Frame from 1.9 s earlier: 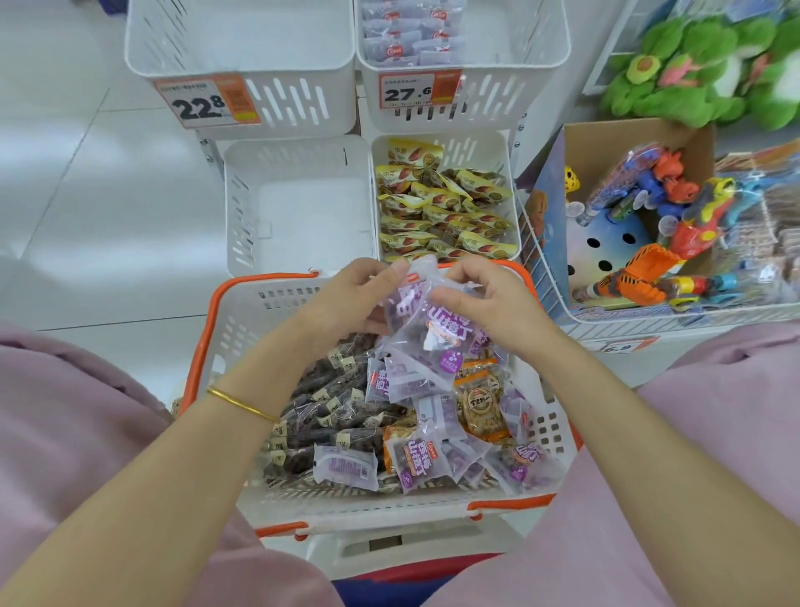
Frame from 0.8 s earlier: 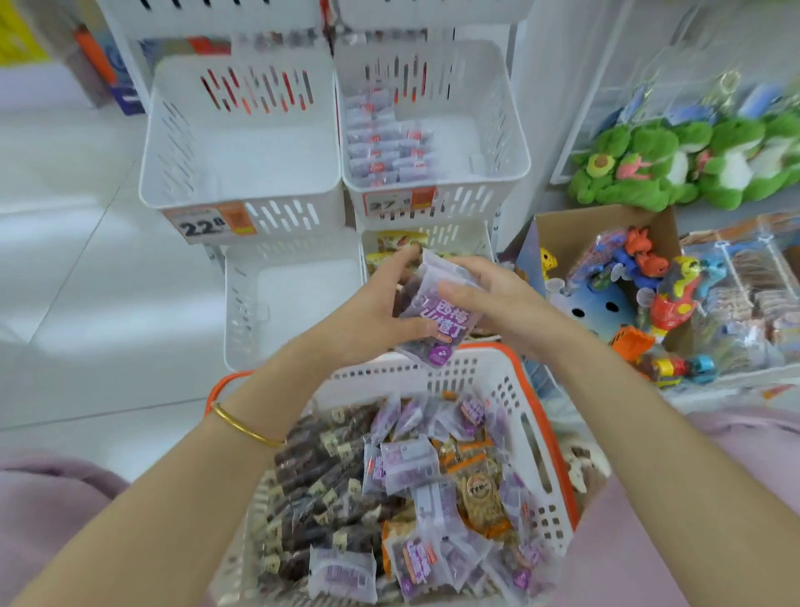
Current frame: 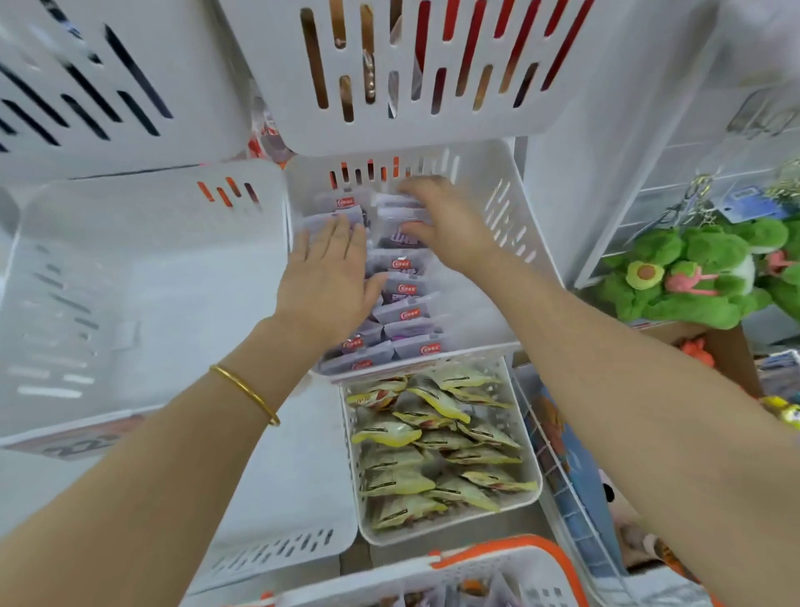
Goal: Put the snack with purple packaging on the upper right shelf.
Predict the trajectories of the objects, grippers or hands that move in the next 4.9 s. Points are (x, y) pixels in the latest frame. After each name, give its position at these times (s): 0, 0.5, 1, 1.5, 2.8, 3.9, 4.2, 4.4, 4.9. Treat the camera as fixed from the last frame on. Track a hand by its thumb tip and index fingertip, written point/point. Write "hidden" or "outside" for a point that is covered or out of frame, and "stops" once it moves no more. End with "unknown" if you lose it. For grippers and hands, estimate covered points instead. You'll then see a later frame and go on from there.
bunch of purple snack packets: (400, 220) (390, 238) stops
bunch of purple snack packets: hidden hidden outside outside outside outside (489, 538) (483, 529) (477, 447)
left hand: (381, 266)/(359, 217) (376, 267)/(358, 218) outside/(374, 588) outside outside (479, 572)/(406, 465) (407, 423)/(421, 410) (386, 422)/(407, 406) (464, 428)/(418, 359)
right hand: (408, 228)/(401, 192) (396, 192)/(389, 200) outside/(419, 585) outside outside (466, 567)/(476, 492) (523, 468)/(560, 424) (522, 468)/(551, 449) (475, 472)/(488, 308)

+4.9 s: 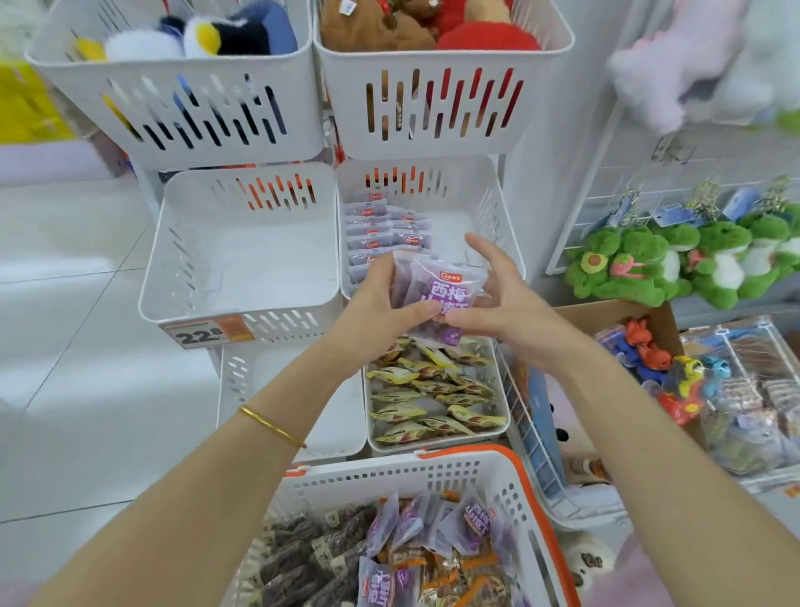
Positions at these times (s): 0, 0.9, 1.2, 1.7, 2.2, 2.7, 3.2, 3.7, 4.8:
bunch of purple snack packets: (440, 295) (418, 201) (407, 198) stops
bunch of purple snack packets: hidden hidden hidden hidden hidden hidden (480, 531) (445, 524) (376, 462)
left hand: (438, 303)/(417, 272) (404, 216)/(387, 184) (404, 217)/(381, 182) (400, 216)/(377, 184) (402, 221)/(384, 189) (410, 450)/(396, 398) (385, 565)/(395, 516) (388, 543)/(400, 499) (352, 467)/(370, 464)
right hand: (442, 322)/(457, 244) (425, 211)/(431, 192) (416, 183)/(410, 186) (432, 171)/(426, 183) (446, 187)/(442, 190) (458, 427)/(447, 409) (491, 574)/(480, 543) (456, 538)/(461, 512) (380, 454)/(400, 410)

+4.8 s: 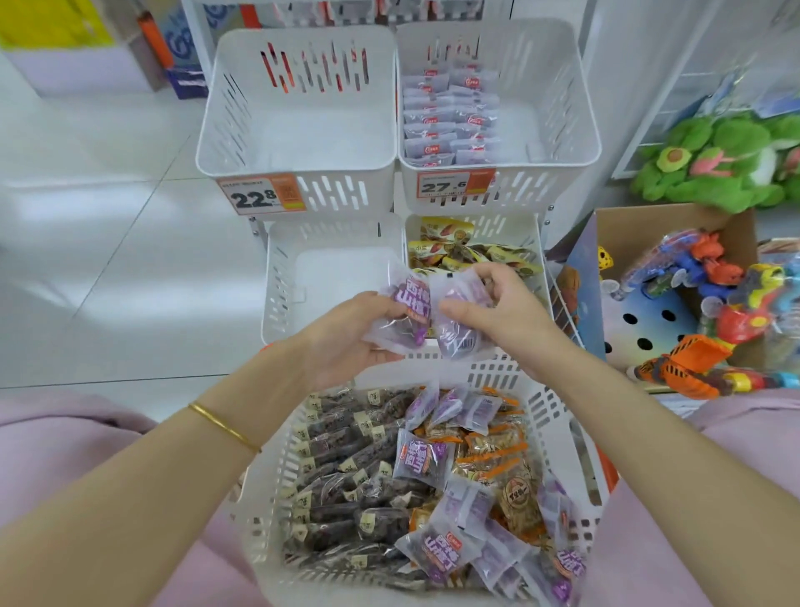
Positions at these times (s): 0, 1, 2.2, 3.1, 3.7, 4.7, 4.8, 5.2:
bunch of purple snack packets: (431, 313) (438, 294) (528, 147) (517, 181) hidden hidden hidden hidden
bunch of purple snack packets: (462, 408) (462, 408) (462, 408) (462, 408) (462, 408) (455, 412) (459, 412) (459, 343)
left hand: (409, 311)/(427, 312) (400, 298)/(407, 274) (527, 181)/(495, 102) (480, 151)/(488, 144) (435, 362)/(454, 349) (438, 425)/(444, 379) (456, 439)/(462, 370) (470, 354)/(464, 314)
right hand: (438, 302)/(456, 273) (460, 302)/(454, 288) (532, 146)/(536, 92) (531, 159)/(521, 158) (532, 352)/(507, 338) (453, 408)/(470, 415) (453, 407)/(467, 405) (487, 317)/(465, 336)

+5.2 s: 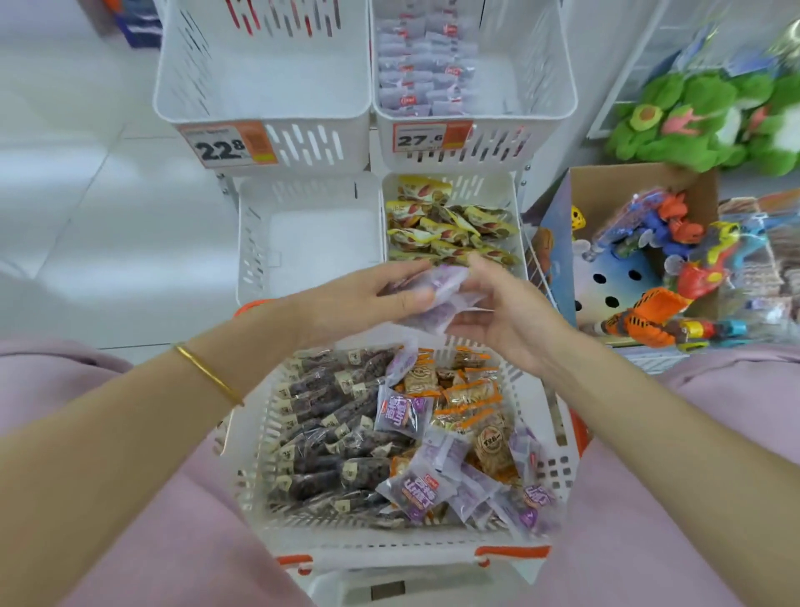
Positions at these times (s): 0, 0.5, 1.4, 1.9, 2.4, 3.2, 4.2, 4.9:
bunch of purple snack packets: (435, 297) (396, 272) (431, 280) (447, 256) (551, 36) (495, 99) hidden hidden
left hand: (444, 298)/(439, 265) (396, 303)/(383, 230) (406, 313)/(414, 264) (440, 285)/(439, 219) (507, 85)/(497, 7) (469, 98)/(470, 69) (370, 354)/(377, 337) (386, 407)/(382, 371)
right hand: (462, 266)/(440, 286) (431, 288)/(426, 269) (448, 254)/(443, 261) (456, 254)/(466, 200) (552, 64)/(563, 2) (512, 99)/(497, 72) (455, 388)/(441, 366) (432, 382)/(428, 364)

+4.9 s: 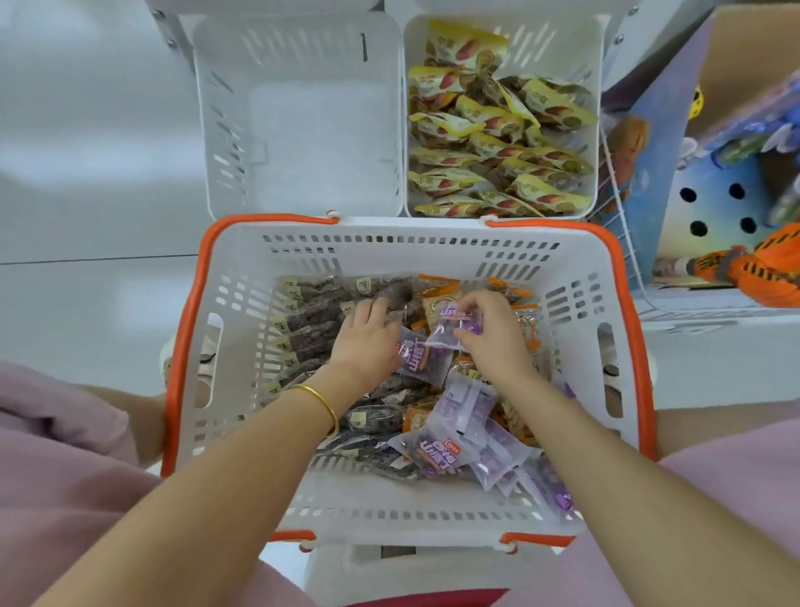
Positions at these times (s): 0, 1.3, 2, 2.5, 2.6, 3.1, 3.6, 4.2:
bunch of purple snack packets: (438, 338) (440, 219) (471, 172) (525, 102) (603, 36) outside outside outside
left hand: (402, 352)/(397, 307) (380, 120)/(375, 138) (487, 240)/(439, 131) (513, 181)/outside (565, 134)/outside outside outside outside
right hand: (459, 327)/(456, 305) (474, 231)/(462, 194) (490, 208)/(487, 153) (551, 134)/outside (575, 107)/outside outside outside outside

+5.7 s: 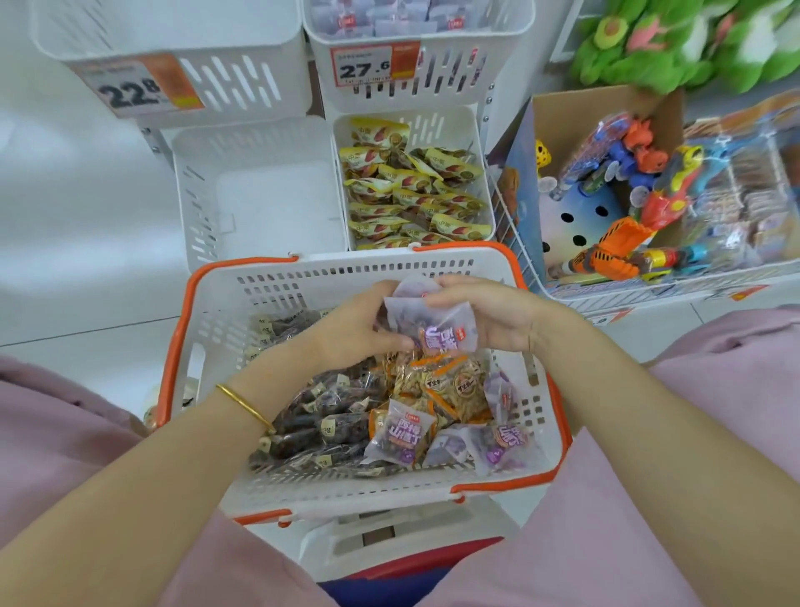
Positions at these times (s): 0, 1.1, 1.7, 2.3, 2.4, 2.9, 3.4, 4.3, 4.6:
bunch of purple snack packets: (431, 320) (417, 112) outside outside outside hidden hidden hidden hidden
bunch of purple snack packets: (400, 433) (400, 433) (400, 433) (400, 433) (400, 433) (400, 433) (403, 431) (395, 325) (390, 308)
left hand: (414, 343)/(415, 296) (425, 153)/(411, 117) outside outside outside (364, 316)/(376, 292) (393, 409)/(391, 391) (382, 298)/(373, 299) (372, 264)/(369, 279)
right hand: (417, 298)/(404, 304) (418, 139)/(414, 71) outside outside outside (475, 328)/(457, 317) (487, 366)/(473, 366) (424, 308)/(415, 302) (405, 287)/(417, 290)

